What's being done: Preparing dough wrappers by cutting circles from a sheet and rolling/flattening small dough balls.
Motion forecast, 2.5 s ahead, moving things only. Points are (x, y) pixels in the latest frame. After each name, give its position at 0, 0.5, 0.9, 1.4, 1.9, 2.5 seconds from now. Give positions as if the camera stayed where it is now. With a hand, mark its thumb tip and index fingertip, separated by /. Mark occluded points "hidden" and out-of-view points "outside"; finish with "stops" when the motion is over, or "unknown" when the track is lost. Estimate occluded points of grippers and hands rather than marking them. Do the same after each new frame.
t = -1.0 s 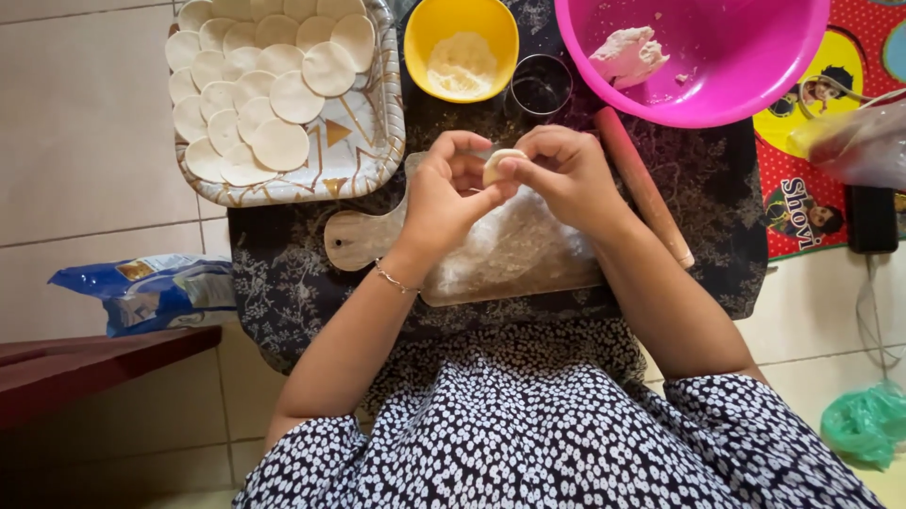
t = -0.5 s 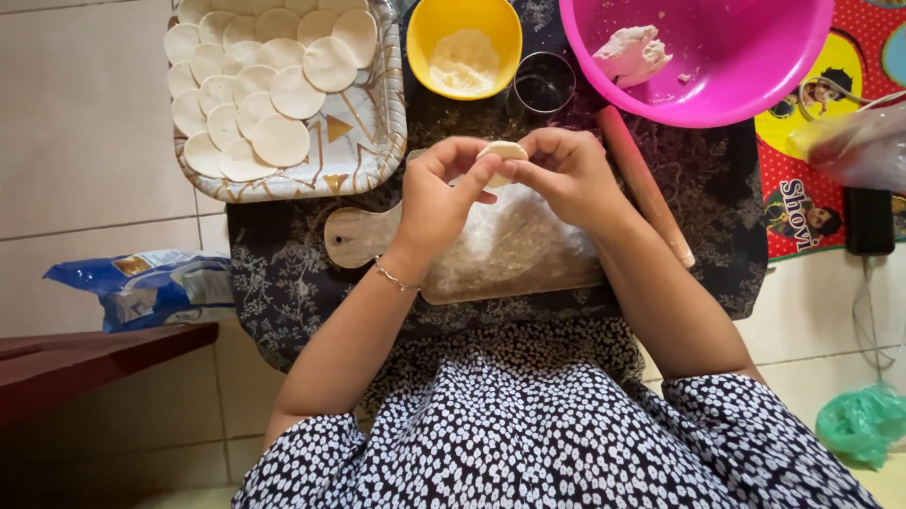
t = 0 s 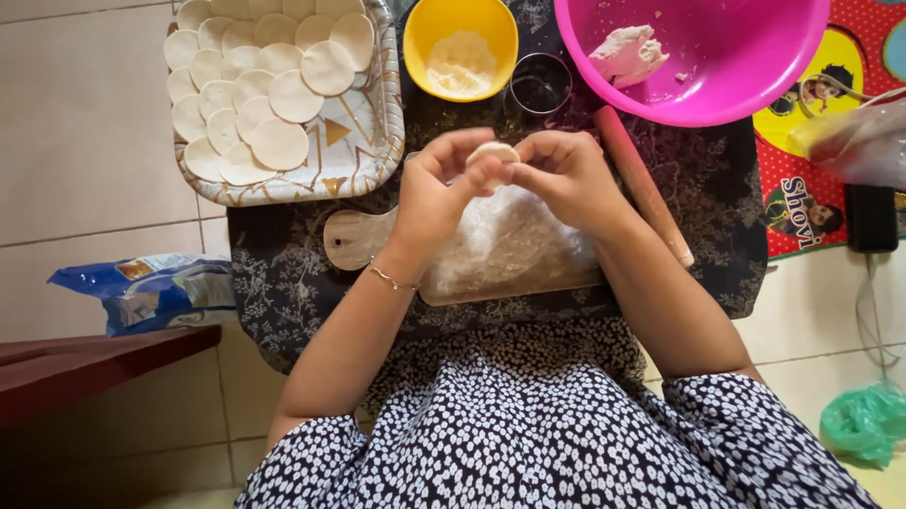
small white dough disc: (493, 161) (506, 158) (511, 166) (511, 172) (506, 172) (515, 163)
left hand: (501, 159)/(490, 131) (508, 166)/(496, 139) (510, 170)/(500, 146) (507, 169)/(501, 152) (507, 176)/(501, 178) (505, 174)/(506, 170)
right hand: (494, 173)/(500, 169) (507, 159)/(515, 162) (501, 163)/(509, 161) (498, 156)/(505, 154) (493, 176)/(500, 162) (506, 157)/(516, 169)

